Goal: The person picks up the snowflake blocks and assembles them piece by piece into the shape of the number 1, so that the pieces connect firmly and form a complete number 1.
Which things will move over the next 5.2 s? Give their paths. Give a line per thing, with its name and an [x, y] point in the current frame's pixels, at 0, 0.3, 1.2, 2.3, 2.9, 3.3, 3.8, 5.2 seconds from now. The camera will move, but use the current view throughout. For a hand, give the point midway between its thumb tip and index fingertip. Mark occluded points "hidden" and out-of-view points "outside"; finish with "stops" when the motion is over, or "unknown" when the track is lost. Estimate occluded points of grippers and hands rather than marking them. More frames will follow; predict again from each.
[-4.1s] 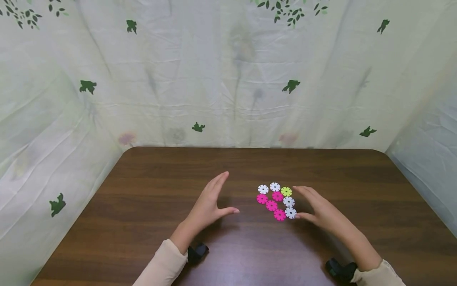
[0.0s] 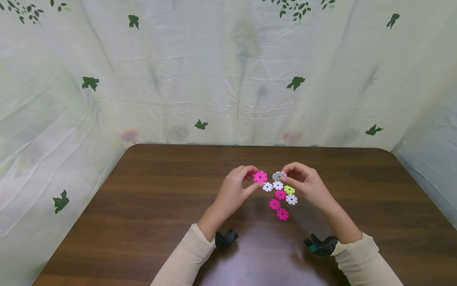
pink snowflake block: [261, 177] [260, 179] [262, 183] [261, 181] [259, 185] stops
white snowflake block: [279, 176] [276, 179] [274, 182] [271, 181] [268, 184] stops
left hand: [254, 178] [254, 180] [256, 184] [255, 180] [261, 186] stops
right hand: [275, 177] [271, 180] [270, 185] [269, 181] [265, 183] [263, 184] [274, 180] [286, 198]

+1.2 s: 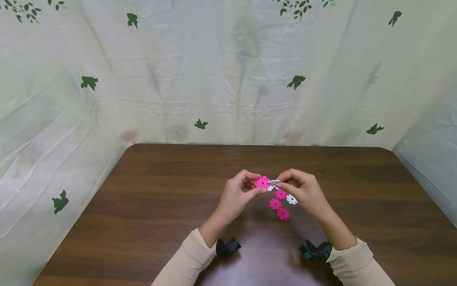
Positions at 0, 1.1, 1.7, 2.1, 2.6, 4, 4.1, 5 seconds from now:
white snowflake block: [275, 182] [272, 181] [268, 184] stops
right hand: [271, 185] [270, 181] [266, 183] [264, 184] [275, 180] [286, 198] [287, 199] [288, 192]

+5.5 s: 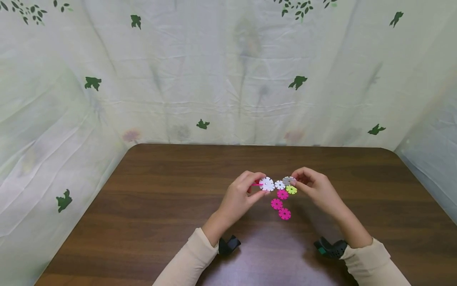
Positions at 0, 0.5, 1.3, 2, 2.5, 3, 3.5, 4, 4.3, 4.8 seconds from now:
pink snowflake block: [257, 185] [257, 184] [257, 187] [255, 186] [255, 187] [253, 193] [250, 192] stops
white snowflake block: [267, 184] [266, 183] [266, 186] [266, 185] [265, 187] [260, 190] [257, 187] stops
white snowflake block: [289, 181] [280, 180] [277, 183] [276, 183] [275, 184] [271, 188] [268, 185] stops
right hand: [285, 182] [276, 182] [272, 186] [273, 184] [273, 185] [269, 188] [273, 183] [278, 184] [278, 189] [276, 193]

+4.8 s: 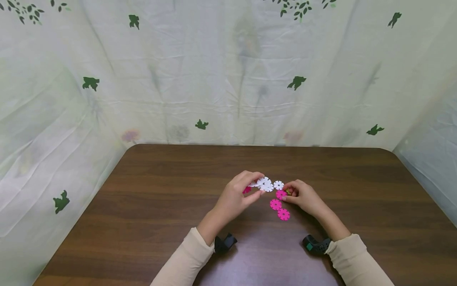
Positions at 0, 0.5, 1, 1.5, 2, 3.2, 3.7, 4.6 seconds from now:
white snowflake block: [253, 185] [253, 185] [253, 185] [253, 185] [254, 187] [255, 187] [254, 186] [251, 195]
white snowflake block: [265, 184] [265, 184] [265, 184] [265, 185] [264, 185] [266, 187] [266, 186] [260, 193]
pink snowflake block: [281, 195] [282, 193] [283, 186] [280, 183] [278, 184] [277, 186] [276, 184] [270, 191]
left hand: [256, 184] [256, 184] [256, 185] [257, 185] [257, 186] [259, 188] [259, 187] [263, 192]
right hand: [275, 194] [276, 192] [277, 186] [277, 184] [275, 186] [272, 189] [273, 187] [267, 191]

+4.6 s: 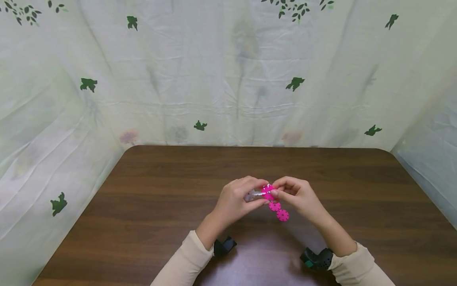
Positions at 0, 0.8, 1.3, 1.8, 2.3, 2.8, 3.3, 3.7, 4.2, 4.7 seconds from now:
pink snowflake block: [283, 215] [283, 215] [283, 215] [283, 215] [282, 215] [281, 212] [283, 195] [280, 185] [275, 185] [277, 188]
right hand: [266, 192] [273, 187] [278, 200] [274, 210] [274, 214] [275, 209] [277, 196] [277, 187] [271, 187] [271, 190]

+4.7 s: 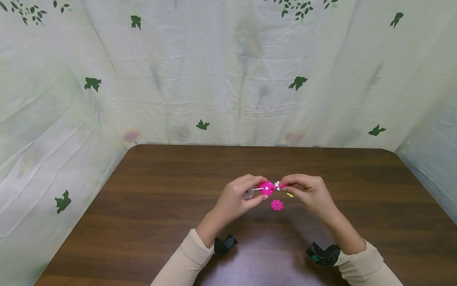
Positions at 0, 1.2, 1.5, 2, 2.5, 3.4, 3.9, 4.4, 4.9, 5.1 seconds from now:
white snowflake block: [258, 189] [256, 189] [253, 193] [250, 195] [245, 191] [241, 188] [241, 189] [242, 189] [245, 191] [246, 193]
pink snowflake block: [266, 188] [265, 188] [261, 190] [258, 191] [250, 185] [246, 182] [246, 182] [246, 184] [249, 186] [250, 187]
pink snowflake block: [280, 188] [276, 185] [272, 187] [269, 189] [262, 183] [258, 179] [258, 180] [259, 181] [261, 183] [263, 185]
pink snowflake block: [277, 205] [277, 205] [277, 205] [277, 205] [277, 205] [277, 205] [277, 204] [280, 195] [281, 187] [281, 186]
left hand: [261, 190] [260, 189] [262, 189] [262, 191] [256, 185] [251, 180] [251, 181] [252, 182] [255, 185] [257, 187]
right hand: [274, 189] [274, 187] [270, 188] [266, 188] [269, 186] [267, 202] [267, 203] [271, 193] [275, 188] [277, 188]

